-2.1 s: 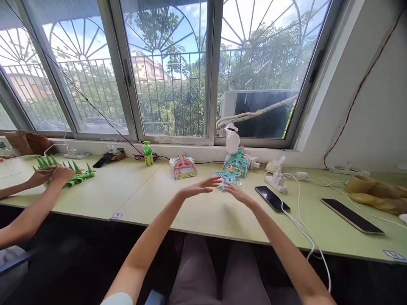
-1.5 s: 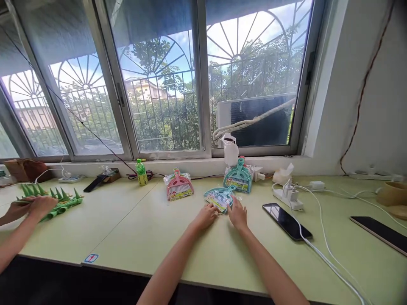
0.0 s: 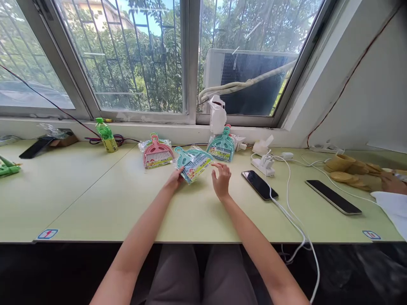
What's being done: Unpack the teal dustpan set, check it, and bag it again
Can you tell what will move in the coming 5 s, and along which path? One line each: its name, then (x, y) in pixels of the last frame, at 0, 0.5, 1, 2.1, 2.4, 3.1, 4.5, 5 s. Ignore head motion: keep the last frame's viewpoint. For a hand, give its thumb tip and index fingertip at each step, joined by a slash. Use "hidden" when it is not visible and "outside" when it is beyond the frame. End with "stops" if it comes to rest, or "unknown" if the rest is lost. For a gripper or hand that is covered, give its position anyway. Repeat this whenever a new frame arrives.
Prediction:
teal dustpan: (193, 161) (189, 160) (201, 165) (208, 163) (212, 160) (209, 163) (198, 176) (213, 164)
teal hand brush: (193, 161) (189, 160) (201, 165) (209, 163) (212, 160) (209, 163) (199, 176) (213, 164)
clear plastic bag: (193, 162) (191, 160) (201, 166) (208, 163) (212, 160) (207, 164) (187, 180) (140, 165)
colorful paper label: (199, 169) (200, 164) (209, 173) (216, 171) (216, 170) (214, 172) (210, 178) (222, 170)
left hand: (185, 166)/(186, 167) (190, 169)/(189, 166) (198, 178)/(197, 168) (199, 175)/(201, 177) (211, 184)/(210, 185) (197, 181)/(199, 183) (176, 162)/(176, 166) (151, 165)/(146, 164)
right hand: (214, 171)/(210, 166) (214, 167)/(211, 168) (210, 170)/(211, 174) (217, 170)/(219, 170) (218, 169)/(221, 170) (216, 169)/(219, 171) (210, 174)/(211, 172) (221, 167)/(225, 171)

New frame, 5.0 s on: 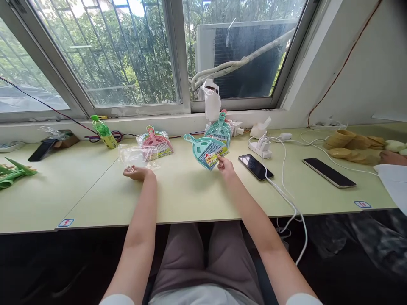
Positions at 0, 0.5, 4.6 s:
teal dustpan: (207, 151) (202, 154) (199, 172)
teal hand brush: (207, 151) (202, 154) (199, 170)
clear plastic bag: (137, 158) (142, 165) (142, 165)
colorful paper label: (217, 156) (211, 158) (227, 162)
right hand: (215, 153)/(220, 157) (210, 156)/(214, 158) (207, 154)/(206, 157)

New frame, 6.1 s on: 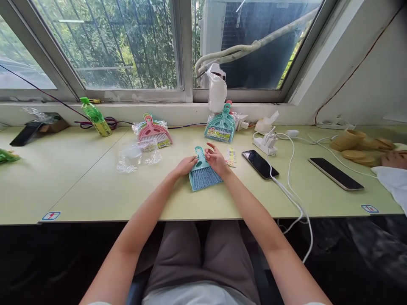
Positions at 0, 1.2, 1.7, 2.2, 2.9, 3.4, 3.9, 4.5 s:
teal dustpan: (203, 174) (202, 160) (199, 160) (197, 160) (177, 160) (183, 166) (184, 165) (194, 168)
teal hand brush: (203, 172) (202, 161) (202, 159) (203, 160) (220, 157) (222, 170) (221, 168) (223, 159)
left hand: (198, 160)/(197, 164) (200, 151)/(200, 149) (198, 147)/(198, 146) (198, 147)/(199, 145) (171, 148)/(171, 149) (179, 153)/(178, 156) (176, 150)/(175, 154) (185, 156)/(180, 165)
right hand: (208, 156)/(208, 144) (202, 151)/(206, 153) (203, 151)/(206, 153) (202, 150)/(206, 153) (219, 146)/(222, 149) (219, 162)/(223, 160) (218, 160)/(223, 159) (223, 149)/(228, 149)

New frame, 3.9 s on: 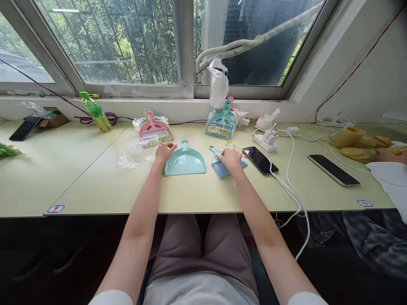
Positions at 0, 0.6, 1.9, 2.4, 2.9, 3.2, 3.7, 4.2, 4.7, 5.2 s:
teal dustpan: (185, 161) (195, 164) (214, 169) (214, 168) (218, 171) (217, 172) (216, 171) stops
teal hand brush: (221, 164) (224, 155) (218, 174) (218, 173) (218, 171) (217, 172) stops
left hand: (177, 146)/(176, 150) (186, 152)/(181, 160) (204, 159)/(200, 166) (202, 158)/(199, 165) (203, 164)/(204, 170) (196, 159)/(204, 144) (196, 156)/(204, 153) stops
right hand: (219, 156)/(224, 155) (224, 145)/(229, 145) (212, 165)/(217, 164) (213, 167)/(218, 167) (211, 161)/(215, 161) (210, 162)/(213, 161) (208, 160)/(210, 159) stops

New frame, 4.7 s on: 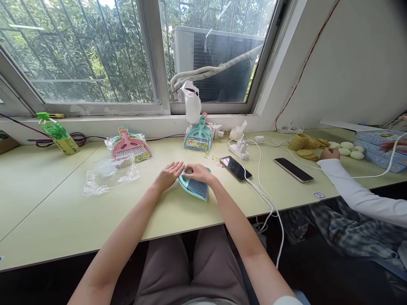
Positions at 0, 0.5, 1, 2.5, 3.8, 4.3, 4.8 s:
teal dustpan: (195, 184) (194, 184) (197, 183) (193, 184) (174, 162) stops
teal hand brush: (195, 184) (195, 184) (197, 183) (193, 184) (175, 162) stops
colorful paper label: (212, 159) (212, 159) (212, 159) (212, 159) (208, 157) (196, 166) (199, 173)
left hand: (176, 172)/(185, 167) (176, 173)/(185, 168) (177, 174)/(185, 170) (171, 169)/(180, 163) (168, 163)/(169, 163) (171, 165)/(170, 164) (170, 166)/(169, 163)
right hand: (184, 176)/(186, 174) (184, 176)/(186, 174) (186, 177)/(187, 175) (182, 175)/(185, 175) (206, 162)/(210, 156) (198, 169)/(200, 164) (197, 173)/(195, 164)

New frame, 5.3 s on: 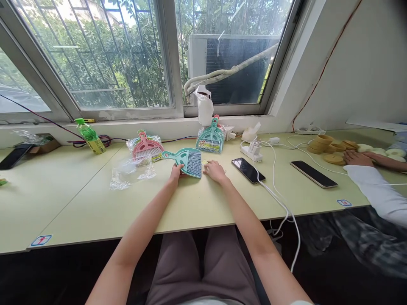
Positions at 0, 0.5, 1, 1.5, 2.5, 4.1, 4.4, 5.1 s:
colorful paper label: (207, 168) (209, 168) (209, 169) (211, 167) (203, 161) (202, 158) stops
left hand: (184, 165)/(183, 163) (184, 165)/(183, 163) (185, 165)/(184, 164) (185, 165)/(184, 164) (194, 169)/(192, 162) (196, 170)/(189, 158) (195, 170)/(188, 158) (193, 168)/(191, 159)
right hand: (204, 172)/(204, 168) (210, 171)/(209, 168) (211, 174)/(209, 169) (213, 164)/(212, 164) (205, 158)/(209, 164) (209, 152)/(211, 155) (202, 158)/(203, 158) (202, 159)/(204, 158)

